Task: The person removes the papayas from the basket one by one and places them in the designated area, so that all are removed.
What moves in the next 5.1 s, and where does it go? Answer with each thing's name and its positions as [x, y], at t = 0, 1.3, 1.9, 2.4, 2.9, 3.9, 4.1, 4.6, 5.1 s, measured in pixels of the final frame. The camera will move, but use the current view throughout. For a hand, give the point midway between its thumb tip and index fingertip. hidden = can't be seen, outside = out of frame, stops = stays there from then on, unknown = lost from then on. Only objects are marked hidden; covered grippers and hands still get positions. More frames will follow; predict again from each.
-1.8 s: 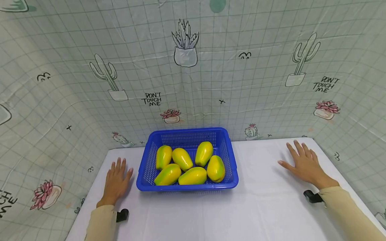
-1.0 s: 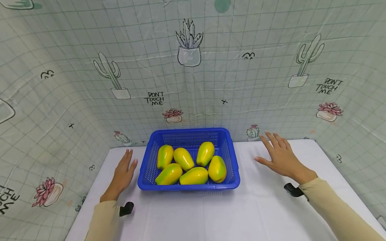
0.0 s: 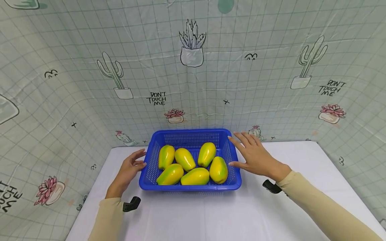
yellow-green papaya: [219, 170] [218, 171] [218, 171] [218, 172] [217, 170] [250, 147] [259, 148] [266, 153] [267, 156]
right hand: [231, 150] [217, 163] [217, 168] [217, 173] [216, 170] [249, 148] [257, 149] [264, 154] [263, 158]

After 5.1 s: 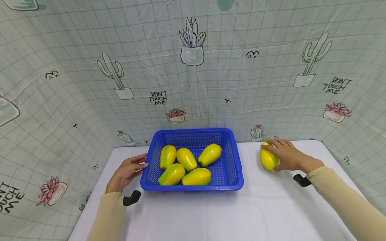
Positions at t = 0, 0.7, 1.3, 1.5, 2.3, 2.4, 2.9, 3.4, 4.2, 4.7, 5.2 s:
yellow-green papaya: [270, 157] [268, 158] [274, 158] [289, 159] stops
right hand: [266, 158] [266, 159] [266, 158] [266, 155] [260, 140] [258, 138] [234, 140] [218, 144] [211, 151] [209, 154] [206, 157]

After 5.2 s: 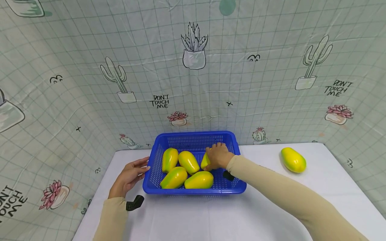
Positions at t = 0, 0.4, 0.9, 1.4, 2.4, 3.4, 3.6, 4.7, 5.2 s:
yellow-green papaya: [209, 160] [211, 160] [216, 151] [231, 141] [269, 152] [274, 163] stops
right hand: [208, 159] [208, 160] [214, 152] [229, 142] [266, 152] [270, 162] [270, 162] [269, 156] [248, 151]

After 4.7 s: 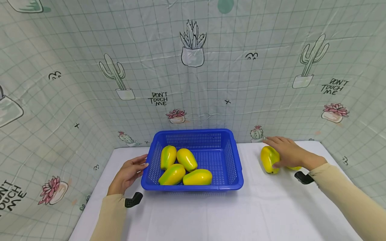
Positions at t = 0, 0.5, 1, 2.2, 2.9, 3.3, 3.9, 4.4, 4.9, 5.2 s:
yellow-green papaya: [198, 178] [198, 178] [198, 178] [198, 178] [198, 178] [202, 177] [206, 176] [210, 175] [211, 174] [213, 163]
right hand: [266, 154] [246, 148] [223, 155] [202, 174] [200, 181] [204, 178] [207, 177] [211, 176] [211, 174] [213, 165]

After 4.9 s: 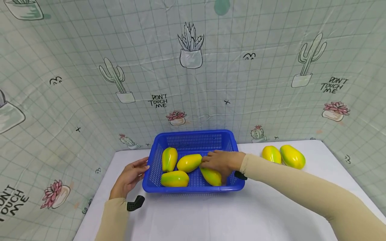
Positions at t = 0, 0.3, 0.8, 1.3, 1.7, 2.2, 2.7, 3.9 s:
yellow-green papaya: [212, 175] [214, 164] [231, 148] [260, 140] [281, 140] [301, 140] [312, 144] [312, 157]
right hand: [212, 175] [213, 166] [230, 151] [258, 142] [278, 142] [297, 143] [309, 145] [310, 157]

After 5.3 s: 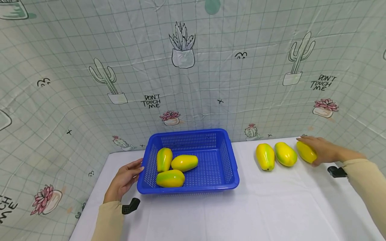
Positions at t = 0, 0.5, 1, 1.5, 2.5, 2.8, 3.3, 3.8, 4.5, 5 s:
right hand: [303, 153] [297, 144] [271, 139] [244, 140] [212, 150] [205, 154] [196, 156] [194, 160] [189, 163] [188, 163]

